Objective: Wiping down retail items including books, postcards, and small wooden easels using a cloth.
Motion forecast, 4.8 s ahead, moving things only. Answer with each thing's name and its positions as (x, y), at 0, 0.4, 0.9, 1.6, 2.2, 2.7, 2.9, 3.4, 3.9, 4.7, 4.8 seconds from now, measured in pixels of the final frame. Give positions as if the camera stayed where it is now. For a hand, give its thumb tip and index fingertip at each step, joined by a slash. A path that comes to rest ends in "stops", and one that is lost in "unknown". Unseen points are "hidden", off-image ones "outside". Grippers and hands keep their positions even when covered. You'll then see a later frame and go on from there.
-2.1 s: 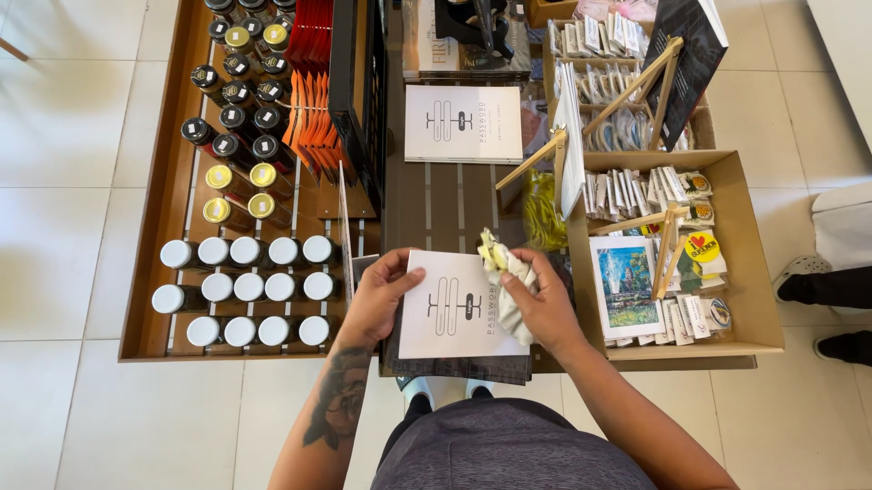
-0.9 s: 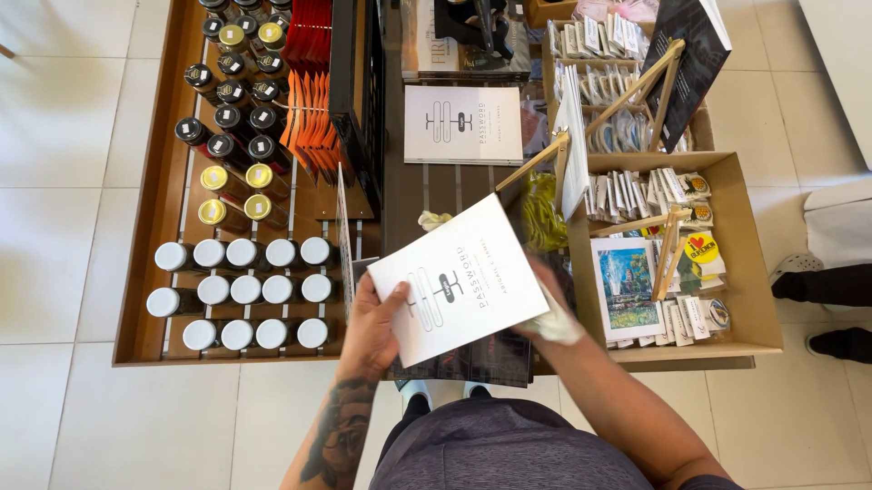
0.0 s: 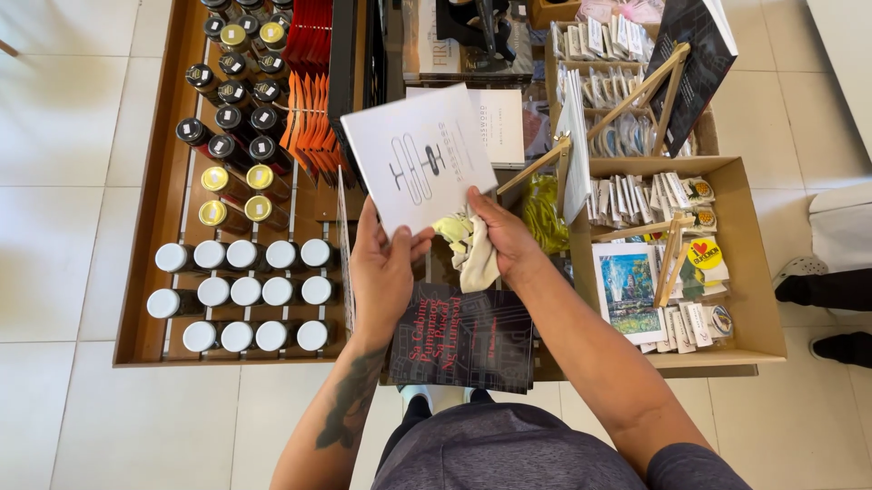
yellow and white cloth: (470, 250) (463, 231) (452, 217) (455, 217) (456, 218) (484, 264) (481, 285) (485, 277) (502, 282) (502, 253) (492, 255)
white Password book: (420, 161) (453, 101) (465, 103) (472, 101) stops
left hand: (402, 228)/(380, 190) (432, 159)/(416, 126) (427, 146)/(404, 117) (429, 152)/(408, 121) (428, 163)/(419, 135) (433, 268)/(422, 244) (422, 288)/(411, 273) (415, 279)/(408, 264) (422, 288)/(418, 265) (411, 290)/(401, 263) (415, 292)/(397, 254)
right hand: (474, 190)/(451, 193) (469, 177)/(456, 167) (463, 176)/(466, 163) (465, 176)/(465, 167) (454, 184)/(481, 162) (484, 286)/(485, 254) (481, 322)/(475, 290) (487, 307)/(483, 279) (500, 289)/(501, 261) (506, 280)/(499, 252) (497, 278)/(495, 248)

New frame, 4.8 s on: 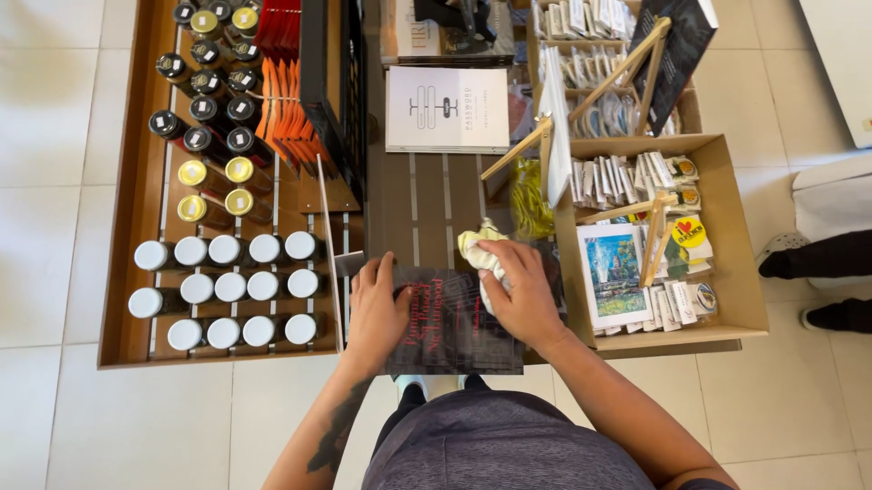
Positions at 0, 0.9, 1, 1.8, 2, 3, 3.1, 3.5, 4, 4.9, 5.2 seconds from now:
yellow and white cloth: (482, 252) (597, 217) (590, 216) (522, 200) (533, 167) (499, 180) (516, 183) (493, 204) (486, 201) (497, 204) (497, 197)
white Password book: (556, 125) (552, 124) (552, 126) (485, 132) (482, 148) (434, 173) (435, 159) (435, 73) (449, 51) (466, 47) (466, 47)
small wooden easel: (526, 147) (536, 139) (535, 143) hidden hidden hidden hidden hidden (480, 111) (454, 77) (454, 77)
left hand: (406, 291)/(387, 254) (543, 152)/(544, 114) (543, 152)/(545, 117) (482, 157)/(488, 131) (475, 170)/(482, 138) (423, 191)/(428, 163) (418, 182)/(420, 151) (423, 84)/(426, 51) (443, 56)/(442, 20) (412, 156)/(401, 127) (408, 153)/(403, 133)
right hand: (488, 275)/(485, 245) (618, 201)/(629, 170) (609, 197)/(619, 168) (520, 176)/(530, 147) (530, 156)/(540, 126) (490, 164)/(495, 127) (515, 162)/(521, 131) (501, 172)/(504, 155) (488, 173)/(489, 160) (503, 166)/(524, 141) (502, 162)/(516, 140)

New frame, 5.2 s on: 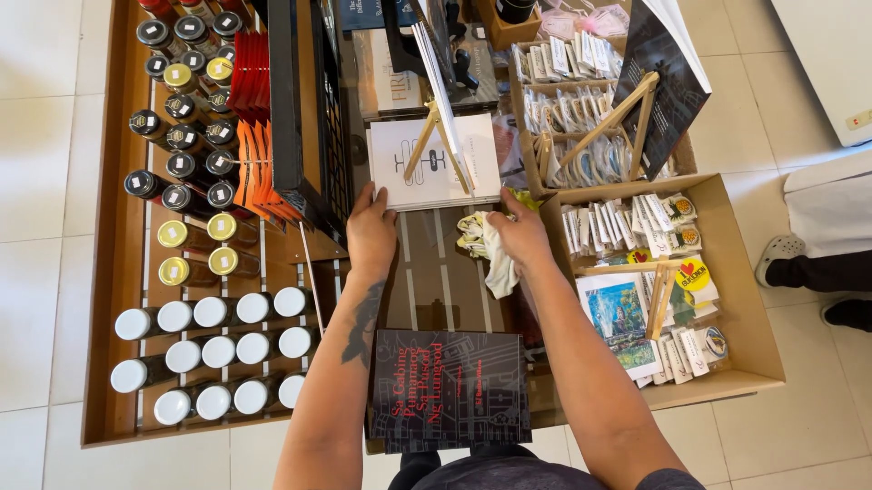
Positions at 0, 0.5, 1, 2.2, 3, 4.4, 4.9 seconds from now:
yellow and white cloth: (488, 250) (486, 246) (489, 246) (500, 293) (481, 356) (413, 370) (507, 422)
black book with red title: (450, 388) (450, 388) (450, 388) (450, 388) (448, 385) (430, 334) (452, 330)
left hand: (389, 211)/(383, 190) (392, 211)/(387, 194) (375, 196)/(359, 174) (403, 266)/(393, 241) (398, 377)/(374, 347) (374, 359)/(369, 327) (383, 363)/(379, 331)
right hand: (490, 215)/(502, 187) (491, 211)/(504, 186) (493, 209)/(509, 181) (496, 257)/(491, 249) (488, 384)/(484, 349) (414, 429)/(398, 402) (485, 354)/(465, 362)

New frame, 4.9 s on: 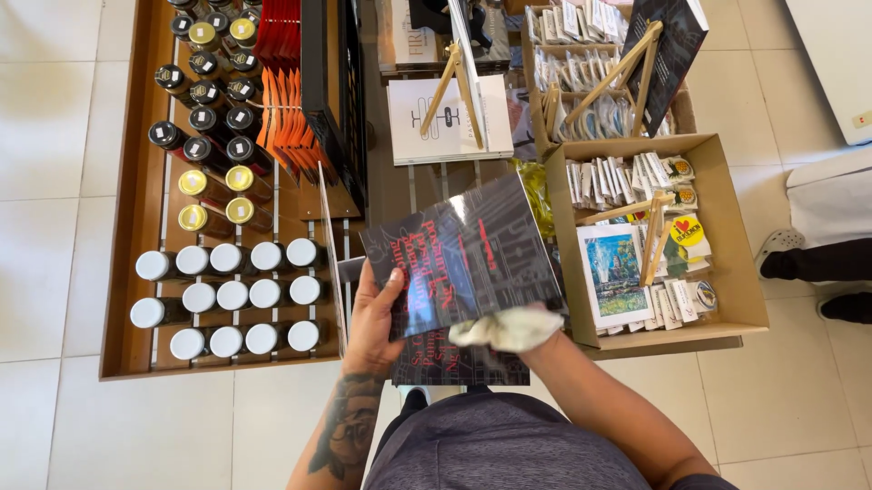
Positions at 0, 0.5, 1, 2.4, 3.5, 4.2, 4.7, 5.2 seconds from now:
yellow and white cloth: (507, 329) (530, 293) (539, 287) (528, 267) (512, 307) (501, 327) (442, 321) (407, 324)
black book with red title: (461, 256) (448, 229) (455, 228) (459, 230) (456, 237) stops
black book with red title: (456, 361) (456, 361) (456, 361) (456, 361) (456, 361) (466, 371) (467, 357) (429, 332)
left hand: (398, 271)/(395, 245) (401, 221)/(400, 210) (414, 234)/(383, 205) (416, 258)/(395, 217) (415, 298)/(397, 264) (399, 333)/(383, 322) (416, 332)/(424, 307) (366, 314)/(379, 294)
right hand: (491, 268)/(472, 276) (521, 252)/(519, 237) (525, 253)/(528, 231) (513, 242)/(517, 220) (513, 322)/(513, 293) (495, 331)/(491, 301) (441, 354)/(440, 318) (415, 374)/(397, 347)

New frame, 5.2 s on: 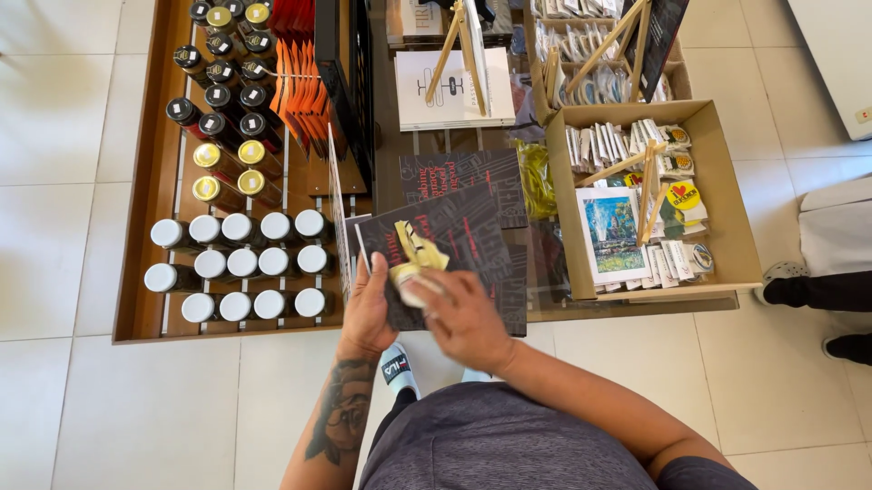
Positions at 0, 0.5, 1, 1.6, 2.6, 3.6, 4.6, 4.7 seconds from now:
yellow and white cloth: (417, 263) (506, 305) (535, 266) (534, 260) (531, 262) (492, 272) (435, 241) (428, 263)
black book with red title: (439, 252) (453, 237) (469, 193) (467, 178) (467, 181) (471, 172) stops
black book with red title: (507, 302) (507, 302) (507, 302) (507, 302) (507, 302) (458, 280) (474, 255) (458, 240)
left hand: (376, 257)/(390, 240) (386, 253)/(392, 235) (404, 201)/(407, 184) (413, 195)/(402, 169) (421, 233)/(399, 185) (418, 286)/(397, 270) (413, 255)/(422, 233) (390, 245)/(407, 228)
right hand: (424, 314)/(407, 282) (506, 250)/(481, 230) (538, 206)/(534, 201) (525, 217)/(541, 199) (522, 223)/(533, 208) (493, 289)/(489, 257) (431, 285)/(430, 246) (433, 308)/(421, 273)

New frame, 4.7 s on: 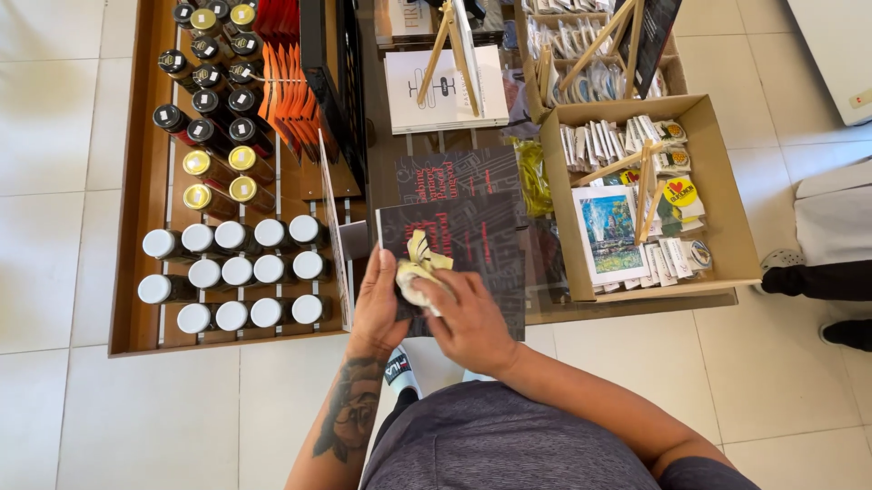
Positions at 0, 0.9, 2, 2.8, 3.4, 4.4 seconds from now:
yellow and white cloth: (422, 271) (516, 282) (530, 266) (524, 268) (513, 271) (485, 279)
black book with red title: (451, 248) (446, 209) (468, 181) stops
black book with red title: (510, 316) (510, 316) (510, 316) (510, 316) (510, 316) (460, 298)
left hand: (384, 253)/(400, 236) (400, 221)/(393, 200) (427, 232)/(404, 188) (421, 240)/(410, 205) (418, 266)/(393, 244) (419, 282)/(432, 270)
right hand: (429, 315)/(415, 281) (518, 247)/(509, 226) (529, 238)/(548, 206) (521, 242)/(530, 213) (511, 265)/(519, 235) (483, 295)/(493, 261)

